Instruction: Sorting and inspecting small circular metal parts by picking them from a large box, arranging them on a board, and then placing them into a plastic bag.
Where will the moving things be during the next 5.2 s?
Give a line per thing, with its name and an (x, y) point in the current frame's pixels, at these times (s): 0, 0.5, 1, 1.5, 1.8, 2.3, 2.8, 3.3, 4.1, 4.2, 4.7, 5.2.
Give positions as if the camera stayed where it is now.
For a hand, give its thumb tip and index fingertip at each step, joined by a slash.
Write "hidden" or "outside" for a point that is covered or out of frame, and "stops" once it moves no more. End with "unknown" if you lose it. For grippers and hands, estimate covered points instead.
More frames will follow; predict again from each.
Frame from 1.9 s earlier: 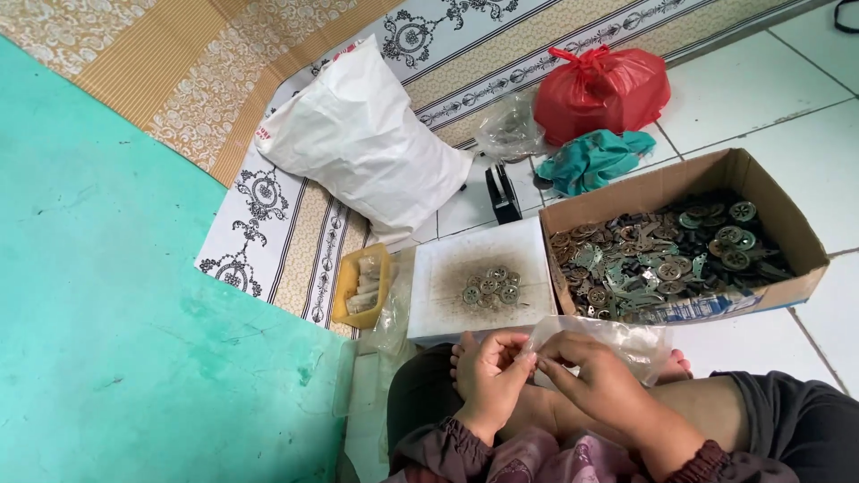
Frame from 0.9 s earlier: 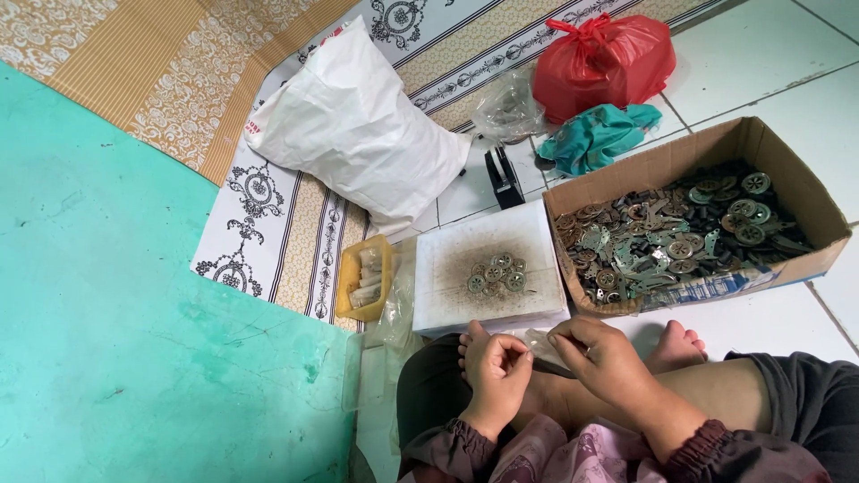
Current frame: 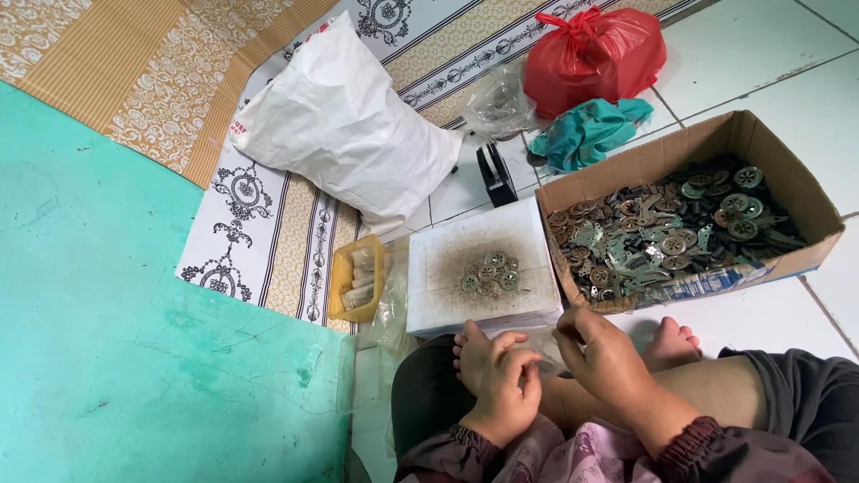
small clear plastic bag: (548, 347) (551, 352) (554, 359) (555, 364) (556, 366) (554, 365) (553, 366) (554, 367) (559, 370) (561, 373) (566, 375) (566, 377)
left hand: (533, 367)/(535, 353) (534, 373)/(551, 352) (540, 371)/(551, 351) (541, 376)/(553, 356) (543, 377)/(552, 359) (545, 378)/(551, 361) (544, 380)/(550, 364) (545, 381)/(550, 365) (548, 381)/(553, 363) (550, 382)/(555, 365) (558, 381)/(558, 373) (557, 383)/(558, 375)
right hand: (562, 341)/(563, 329) (563, 346)/(562, 335) (563, 347)/(560, 333) (558, 351)/(554, 337) (559, 351)/(556, 338) (559, 354)/(555, 339) (557, 354)/(553, 341) (558, 355)/(553, 342) (562, 356)/(556, 342) (564, 358)/(558, 343) (565, 355)/(561, 344) (568, 359)/(564, 349)

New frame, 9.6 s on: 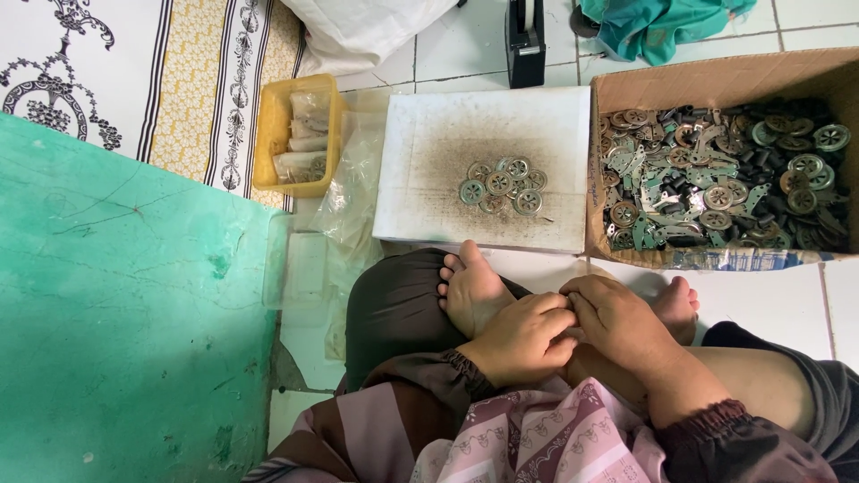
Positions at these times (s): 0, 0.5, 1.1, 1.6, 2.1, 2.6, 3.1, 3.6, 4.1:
right hand: (574, 297)/(568, 293) (574, 298)/(568, 292) (578, 296)/(571, 291) (579, 296)/(575, 293) (581, 295)/(577, 290) (583, 296)/(577, 293) stops

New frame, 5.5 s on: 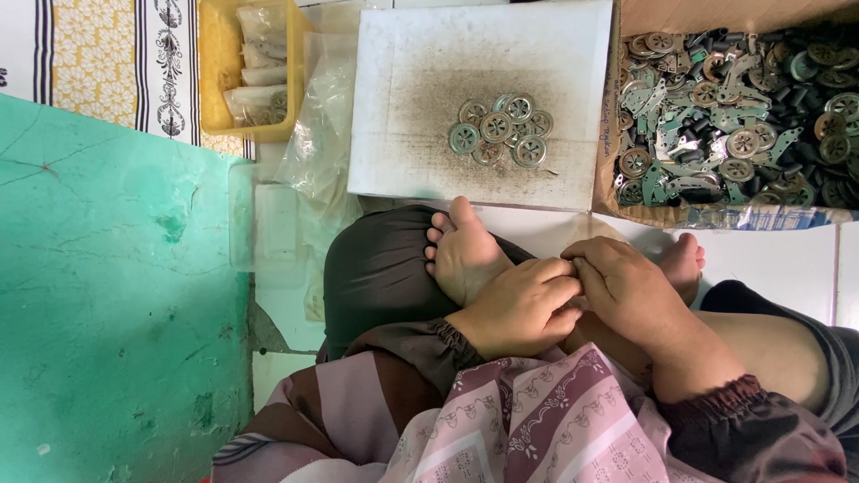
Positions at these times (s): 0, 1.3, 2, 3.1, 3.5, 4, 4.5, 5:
small clear plastic bag: (581, 293) (583, 292) (583, 292) (579, 289) (577, 290) (572, 304) (560, 296) (563, 290)
left hand: (583, 309)/(575, 292) (582, 311)/(575, 290) (581, 310)/(574, 289) (581, 308)/(567, 293) (575, 315)/(574, 295) (564, 299)/(571, 299) (547, 278)/(566, 277) (555, 283)/(569, 274)
right hand: (580, 262)/(568, 255) (580, 262)/(569, 254) (582, 261)/(568, 254) (580, 260)/(564, 252) (576, 264)/(565, 248) (569, 268)/(559, 258) (554, 298)/(563, 272) (566, 279)/(572, 273)

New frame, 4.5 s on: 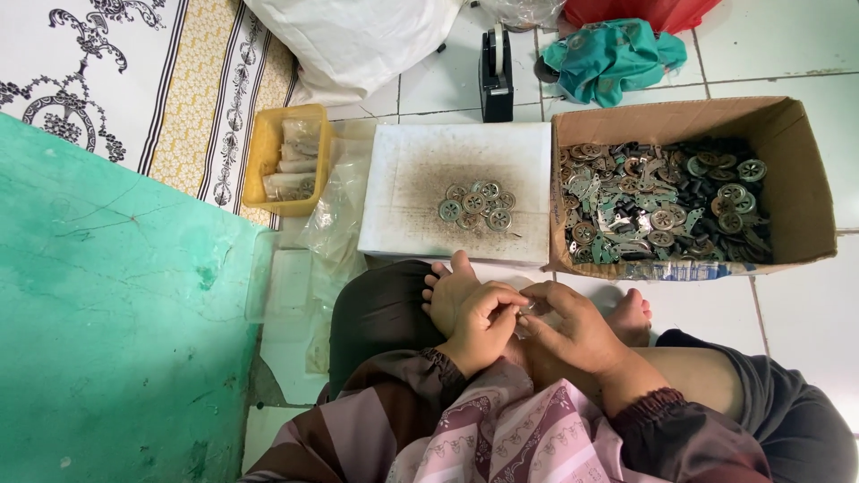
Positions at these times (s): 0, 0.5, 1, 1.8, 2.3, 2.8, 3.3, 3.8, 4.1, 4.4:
left hand: (515, 307)/(529, 303) (523, 313)/(531, 301) (523, 311)/(532, 296) (515, 309)/(522, 299) (526, 322)/(533, 308) (531, 328)/(539, 317) stops
right hand: (520, 320)/(527, 300) (530, 306)/(534, 301) (535, 299)/(534, 296) (518, 323)/(522, 304) (529, 326)/(526, 302) (529, 328)/(524, 308) (528, 330)/(526, 315) stops

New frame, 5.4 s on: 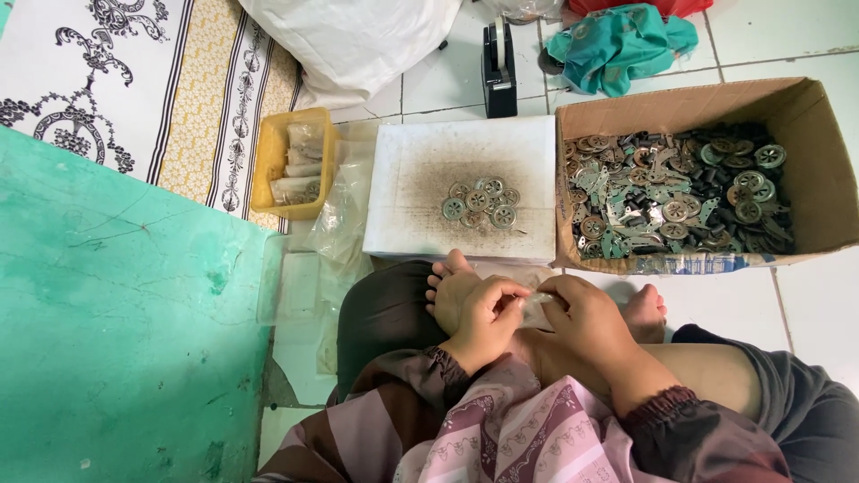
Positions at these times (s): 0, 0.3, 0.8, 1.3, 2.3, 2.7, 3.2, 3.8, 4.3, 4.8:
small clear plastic bag: (536, 305) (542, 298) (547, 264) (570, 156) (577, 197) (557, 209) (534, 223) (506, 239) stops
left hand: (528, 310)/(535, 303) (533, 316)/(537, 304) (527, 289)/(539, 286) (536, 186)/(553, 168) (543, 216)/(568, 220) (554, 257)/(581, 266) (586, 216)/(609, 191) (521, 142)/(539, 129) (457, 139)/(457, 126) (401, 143)/(398, 130)
right hand: (552, 305)/(545, 288) (555, 299)/(547, 281) (566, 280)/(565, 256) (572, 192)/(572, 172) (686, 126)/(692, 118) (642, 185)/(641, 168) (634, 185)/(637, 170) (619, 183)/(609, 202) (623, 192)/(618, 181) (578, 243)/(578, 227)

